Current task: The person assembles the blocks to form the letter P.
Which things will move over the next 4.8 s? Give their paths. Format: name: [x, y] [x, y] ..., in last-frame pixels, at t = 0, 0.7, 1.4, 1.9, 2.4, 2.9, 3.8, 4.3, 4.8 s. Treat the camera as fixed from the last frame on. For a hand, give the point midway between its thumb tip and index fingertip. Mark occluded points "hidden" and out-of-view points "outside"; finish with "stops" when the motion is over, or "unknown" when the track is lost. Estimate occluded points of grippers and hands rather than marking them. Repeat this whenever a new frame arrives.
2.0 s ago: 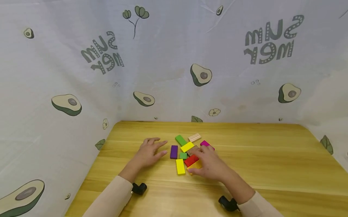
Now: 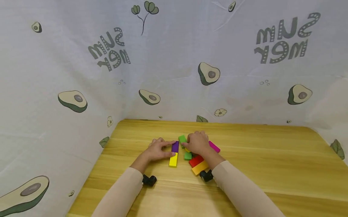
long green block: [183, 140] [181, 134] [177, 136] [177, 136] [177, 136] [177, 134] hidden hidden [178, 132]
long orange block: [200, 168] [200, 168] [200, 168] [200, 168] [200, 168] [200, 166] [175, 178] [172, 171] [172, 171]
right hand: [192, 144] [187, 135] [183, 135] [183, 135] [183, 134] [201, 154] [184, 177] [180, 172] [180, 171]

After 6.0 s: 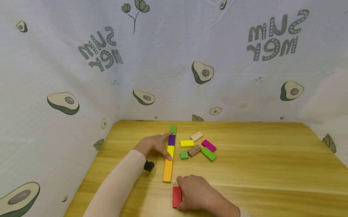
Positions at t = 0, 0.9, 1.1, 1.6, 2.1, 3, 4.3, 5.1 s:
red block: [177, 197] [166, 188] stops
yellow block: [187, 143] [187, 143] [187, 143] [187, 143] [183, 131] [182, 123] stops
light wooden block: [196, 136] [196, 136] [196, 136] [196, 136] [196, 136] [196, 136] [196, 133] [193, 124]
right hand: [186, 200] [175, 192] [176, 190] [196, 145] [193, 135] [192, 124] [207, 134] [203, 124]

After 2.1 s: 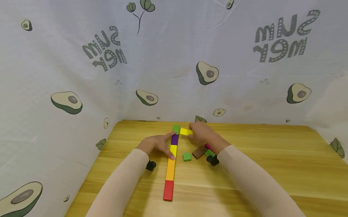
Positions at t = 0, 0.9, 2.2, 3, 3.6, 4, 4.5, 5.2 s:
yellow block: [186, 132] [185, 124] stops
light wooden block: [200, 138] [200, 138] [200, 135] [197, 125] stops
magenta block: [208, 146] [208, 146] [208, 146] [208, 146] [208, 146] [214, 147] [209, 135] [206, 132]
right hand: [197, 136] [195, 125] [210, 136] [206, 126] [211, 133] [222, 149] [216, 138] [213, 133]

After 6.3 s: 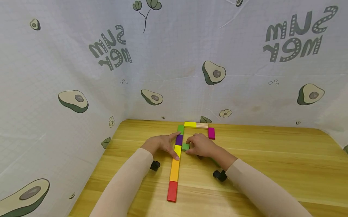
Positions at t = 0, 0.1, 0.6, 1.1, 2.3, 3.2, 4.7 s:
dark brown wooden block: [204, 154] [204, 154] [204, 154] [204, 154] [195, 148] stops
long green block: [219, 161] [219, 161] [219, 161] [219, 161] [219, 161] [216, 157] [209, 144]
right hand: [193, 150] [193, 149] [202, 148] [215, 155] [207, 152] [223, 159] [217, 147]

